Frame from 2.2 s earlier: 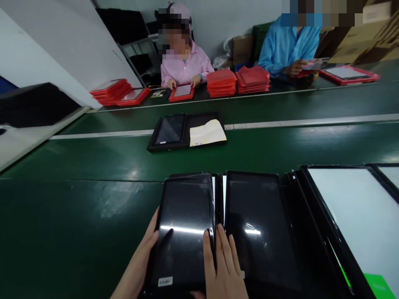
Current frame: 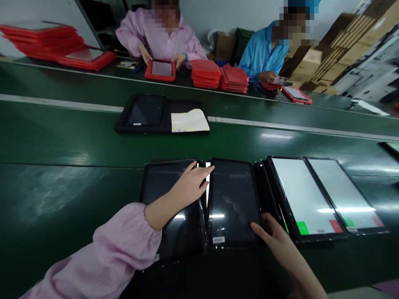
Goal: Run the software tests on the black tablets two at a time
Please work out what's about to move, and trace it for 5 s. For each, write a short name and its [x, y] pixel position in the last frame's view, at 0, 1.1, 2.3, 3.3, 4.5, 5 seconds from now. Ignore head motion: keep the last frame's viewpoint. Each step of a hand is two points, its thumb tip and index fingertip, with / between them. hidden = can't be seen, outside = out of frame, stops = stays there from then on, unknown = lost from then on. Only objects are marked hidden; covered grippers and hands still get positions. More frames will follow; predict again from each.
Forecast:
black tablet: [233, 202] [281, 183] [260, 222] [254, 217] [230, 196] [230, 196]
left hand: [204, 179]/[215, 168] [239, 197]/[228, 192] [239, 204]/[236, 205] [214, 158]/[213, 157] unknown

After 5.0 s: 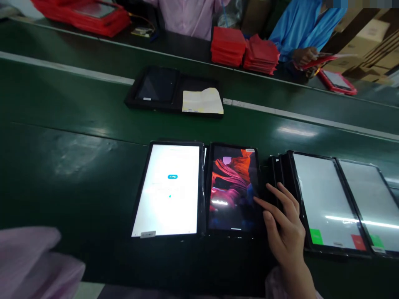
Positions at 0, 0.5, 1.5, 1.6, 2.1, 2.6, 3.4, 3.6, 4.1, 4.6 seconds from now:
right hand: [265, 208]/[250, 197] [264, 208]/[249, 201] [279, 209]/[265, 204] [279, 208]/[264, 203] [277, 206]/[263, 200] [276, 205]/[262, 201] [274, 203]/[260, 197] [275, 205]/[260, 198] [258, 224]/[244, 225] [254, 225]/[240, 226]

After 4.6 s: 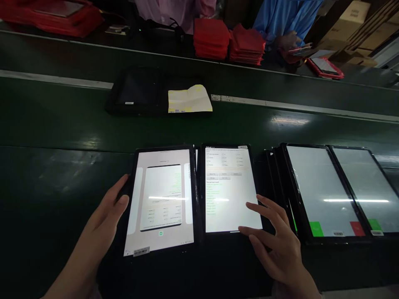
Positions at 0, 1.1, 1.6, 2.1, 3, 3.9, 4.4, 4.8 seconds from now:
left hand: [124, 199]/[120, 174] [149, 185]/[118, 167] unknown
right hand: [253, 227]/[239, 230] [244, 220]/[234, 222] [250, 222]/[238, 221] [228, 231]/[217, 229] [232, 227]/[219, 226] [252, 198]/[240, 192] [251, 179]/[242, 174] [242, 189]/[232, 186]

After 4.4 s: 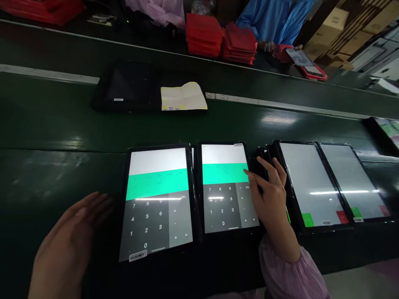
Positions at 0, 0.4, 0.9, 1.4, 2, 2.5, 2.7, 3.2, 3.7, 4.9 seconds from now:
right hand: [248, 176]/[239, 171] [240, 186]/[230, 183] [244, 179]/[234, 174] [246, 176]/[236, 171] [175, 190]/[168, 180] [181, 184]/[171, 177] [160, 200]/[147, 194] [174, 184]/[165, 178] [192, 177]/[184, 168] [240, 184]/[232, 174]

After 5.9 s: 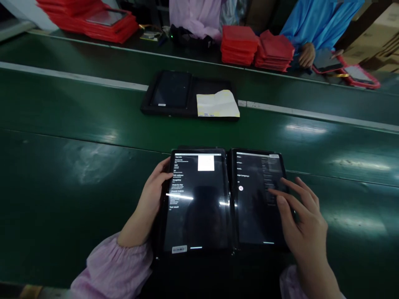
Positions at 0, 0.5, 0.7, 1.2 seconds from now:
left hand: [176, 170]/[174, 158] [174, 168]/[174, 156] [175, 161]/[175, 154] [178, 161]/[175, 154]
right hand: [280, 197]/[268, 190] [265, 178]/[259, 168] [272, 177]/[264, 167] [278, 192]/[269, 179]

